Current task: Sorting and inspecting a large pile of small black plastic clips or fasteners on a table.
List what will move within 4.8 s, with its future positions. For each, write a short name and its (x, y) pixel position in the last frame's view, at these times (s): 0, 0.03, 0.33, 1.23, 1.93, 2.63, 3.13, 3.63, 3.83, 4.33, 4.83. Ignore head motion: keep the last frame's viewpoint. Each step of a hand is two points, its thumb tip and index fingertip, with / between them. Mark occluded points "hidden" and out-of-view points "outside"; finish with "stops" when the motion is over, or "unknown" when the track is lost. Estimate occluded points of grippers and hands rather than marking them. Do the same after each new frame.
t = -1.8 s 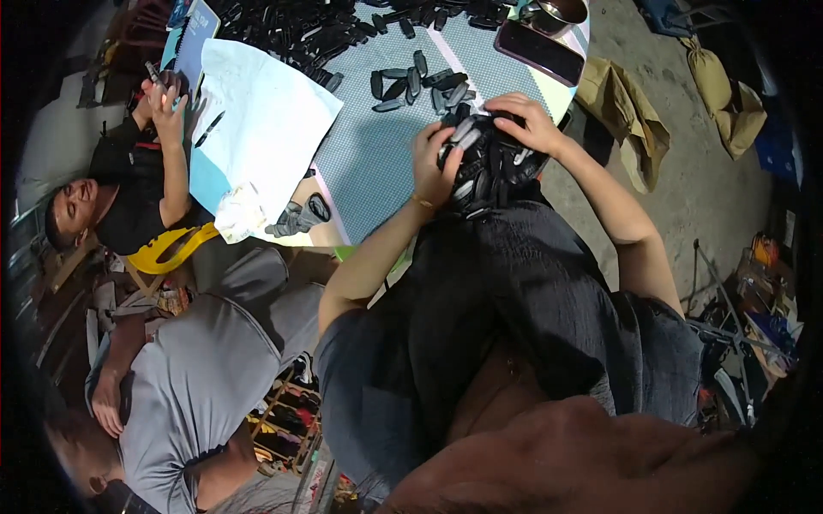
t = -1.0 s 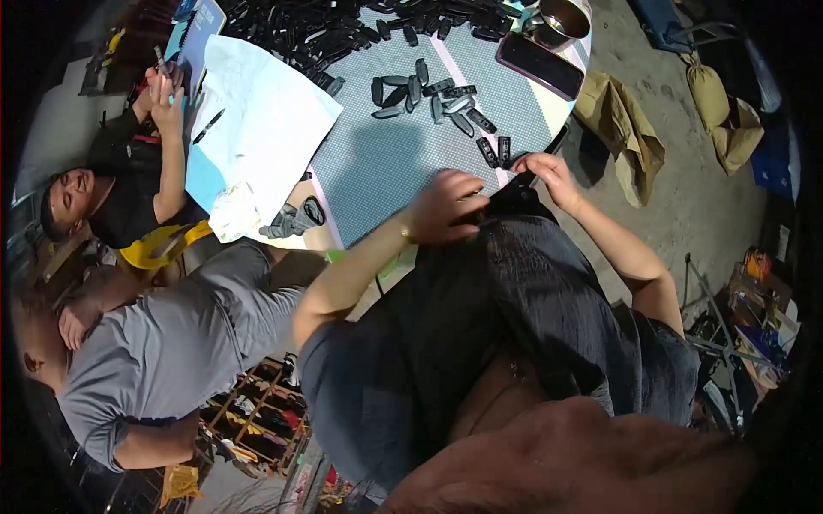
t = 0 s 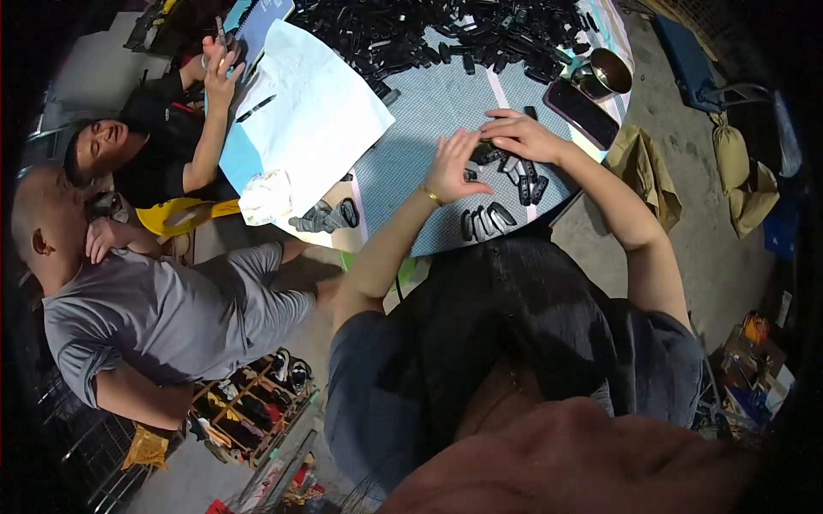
small heap of black plastic clips: (508, 173) (512, 176) (529, 201) hidden hidden hidden hidden hidden hidden hidden hidden
large pile of black plastic parts: (431, 28) (431, 28) (431, 28) (431, 28) (431, 28) outside outside outside outside outside outside
left hand: (489, 189)/(470, 129) (494, 191)/(480, 136) (521, 215)/(519, 173) (518, 166)/(524, 157) (465, 103)/(459, 81) (468, 106)/(454, 79) (444, 95)/(417, 72) (447, 89)/(427, 70) (437, 88)/(420, 73) (433, 88)/(424, 73) (441, 114)/(425, 92)
right hand: (493, 143)/(482, 133) (504, 144)/(493, 132) (530, 186)/(525, 167) (556, 148)/(554, 134) (540, 19)/(539, 13) outside (457, 34)/(457, 34) (524, 7)/(536, 15) (469, 37)/(476, 39) (517, 37)/(537, 41) (505, 56)/(519, 56)

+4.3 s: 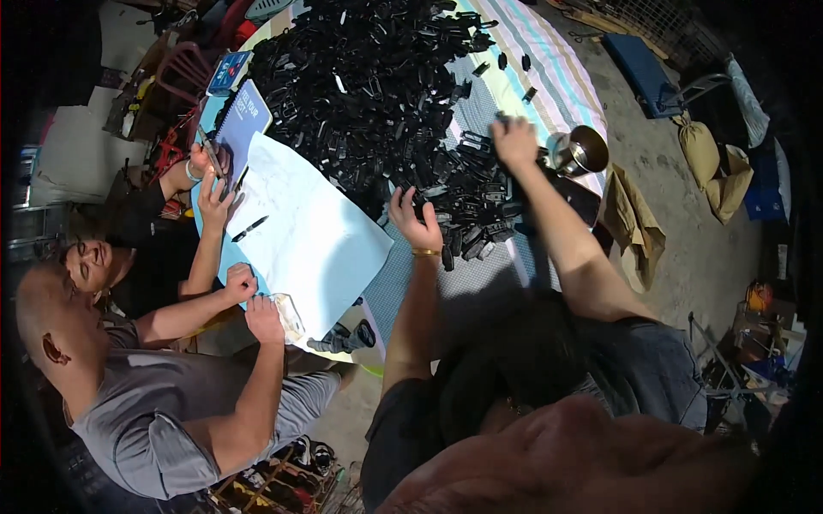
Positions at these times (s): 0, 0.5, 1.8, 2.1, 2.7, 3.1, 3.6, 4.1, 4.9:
large pile of black plastic parts: (386, 116) (395, 121) (375, 118) (378, 121) (377, 117) (387, 140) (407, 165) (417, 157) (417, 157)
left hand: (424, 204)/(412, 189) (436, 230)/(417, 209) (432, 237)/(406, 215) (425, 235)/(401, 214) (418, 237)/(398, 219) (420, 233)/(398, 213) (420, 224)/(403, 206) (468, 267)/(455, 245) (496, 282)/(501, 268)
right hand: (492, 125)/(511, 122) (485, 152)/(497, 145) (426, 87)/(425, 78) (437, 151)/(429, 138) (345, 78)/(348, 58) (393, 126)/(387, 112) (443, 199)/(436, 183) (505, 221)/(507, 210) (551, 261)/(555, 249)

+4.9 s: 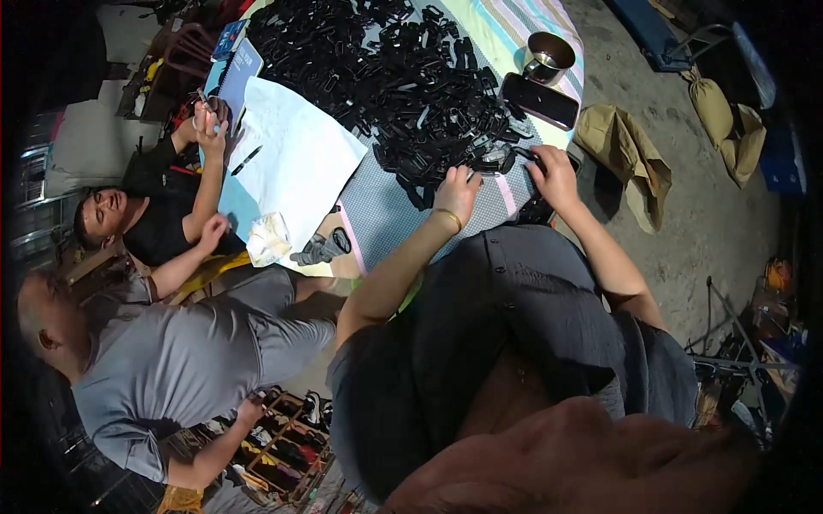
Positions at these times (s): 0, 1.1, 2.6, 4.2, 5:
smartphone with pink case: (540, 100) (538, 99) (608, 139) (542, 79) (542, 79)
black plastic clip: hidden hidden hidden (493, 153) (490, 169)
left hand: (475, 189)/(478, 174) (486, 209)/(489, 198) (484, 209)/(489, 197) (480, 150)/(485, 135) (477, 167)/(485, 156)
right hand: (529, 164)/(532, 151) (545, 125)/(550, 108) (599, 165)/(614, 150) (504, 154)/(493, 145) (484, 183)/(484, 171)

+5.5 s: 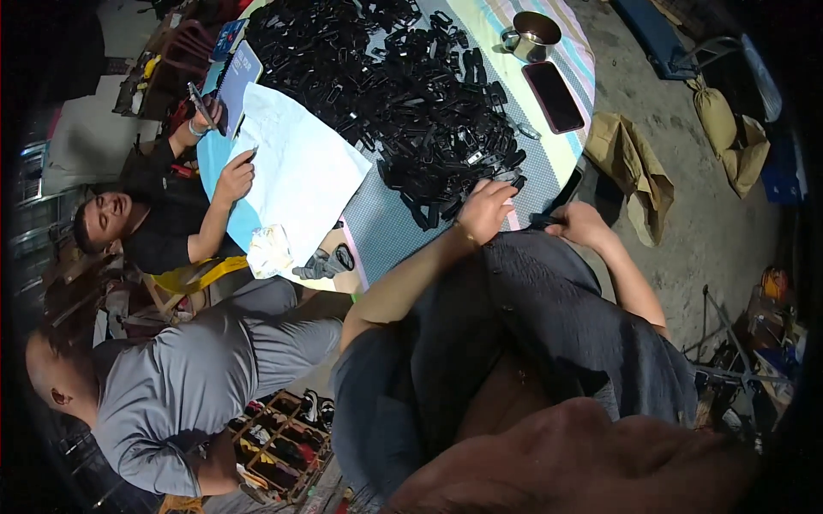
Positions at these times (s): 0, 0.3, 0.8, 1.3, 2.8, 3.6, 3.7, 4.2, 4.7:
black plastic clip: hidden hidden (459, 145) (482, 198) (468, 182) (465, 171) (466, 171) (463, 180) (480, 205)
left hand: (509, 207)/(514, 190) (508, 195)/(511, 185) (455, 130)/(459, 128) (478, 195)/(491, 187) (462, 180)/(467, 162) (456, 174)/(455, 157) (457, 175)/(457, 157) (453, 180)/(457, 169) (471, 199)/(477, 191)
right hand: (549, 234)/(557, 223) (540, 148)/(540, 131) (522, 141)/(517, 131) (495, 202)/(487, 196) (512, 143)/(517, 140) (474, 170)/(472, 163) (476, 170)/(475, 163) (468, 190)/(470, 177) (487, 222)/(492, 214)

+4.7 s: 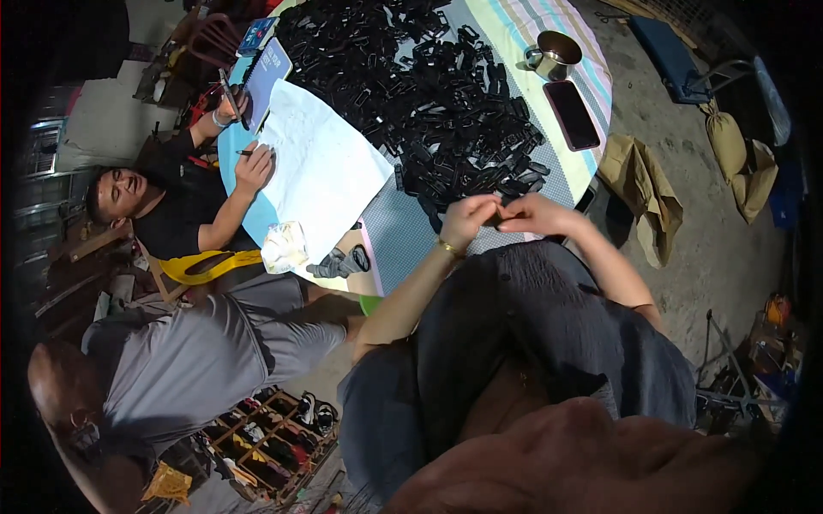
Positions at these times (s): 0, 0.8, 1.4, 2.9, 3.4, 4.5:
black plastic clip: hidden hidden (521, 183) (501, 173) (474, 197) (479, 184)
left hand: (490, 209)/(496, 201) (537, 197)/(534, 189) (518, 189)/(516, 169) (500, 178)/(495, 168) (477, 196)/(475, 189) (476, 195)/(473, 177)
right hand: (504, 232)/(509, 225) (558, 150)/(554, 145) (531, 185)/(523, 180) (519, 216)/(517, 211) (500, 187)/(495, 176) (486, 190)/(484, 174)

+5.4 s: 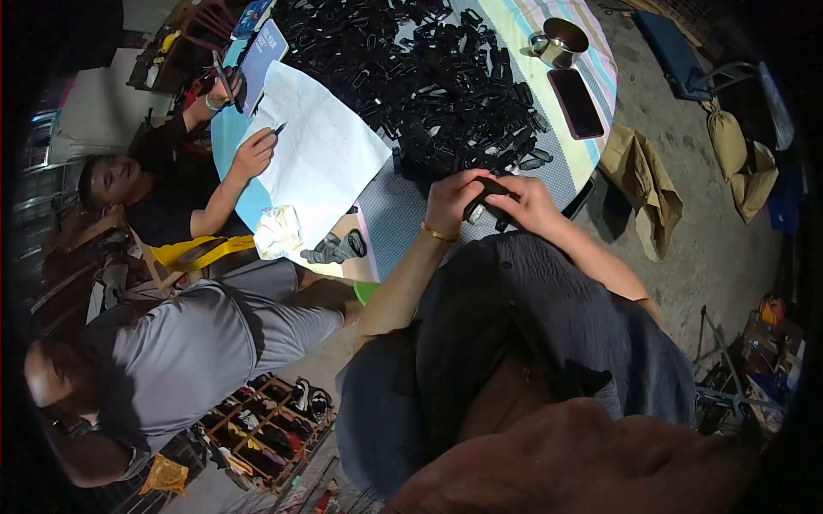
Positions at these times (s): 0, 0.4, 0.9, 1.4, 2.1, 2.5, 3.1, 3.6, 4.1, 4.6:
black plastic clip: (490, 188) (550, 218) hidden hidden hidden hidden hidden hidden hidden hidden
black plastic clip: hidden hidden hidden (462, 182) (480, 176) (484, 174) (496, 185) (517, 204) hidden hidden
left hand: (479, 183)/(486, 172) (492, 189)/(489, 177) (494, 196)/(493, 186) (468, 189)/(465, 173) (476, 183)/(477, 167) (478, 181)/(475, 164) (485, 180)/(492, 168) (496, 199)/(499, 180) (482, 219)/(481, 208) (465, 193)/(465, 180)
right hand: (488, 201)/(488, 188) (558, 228)/(556, 215) (514, 180)/(513, 171) (497, 154)/(486, 133) (489, 188)/(480, 170) (489, 185)/(487, 168) (491, 200)/(495, 202) (524, 219)/(519, 208) (515, 205)/(515, 198) (489, 178)/(482, 158)

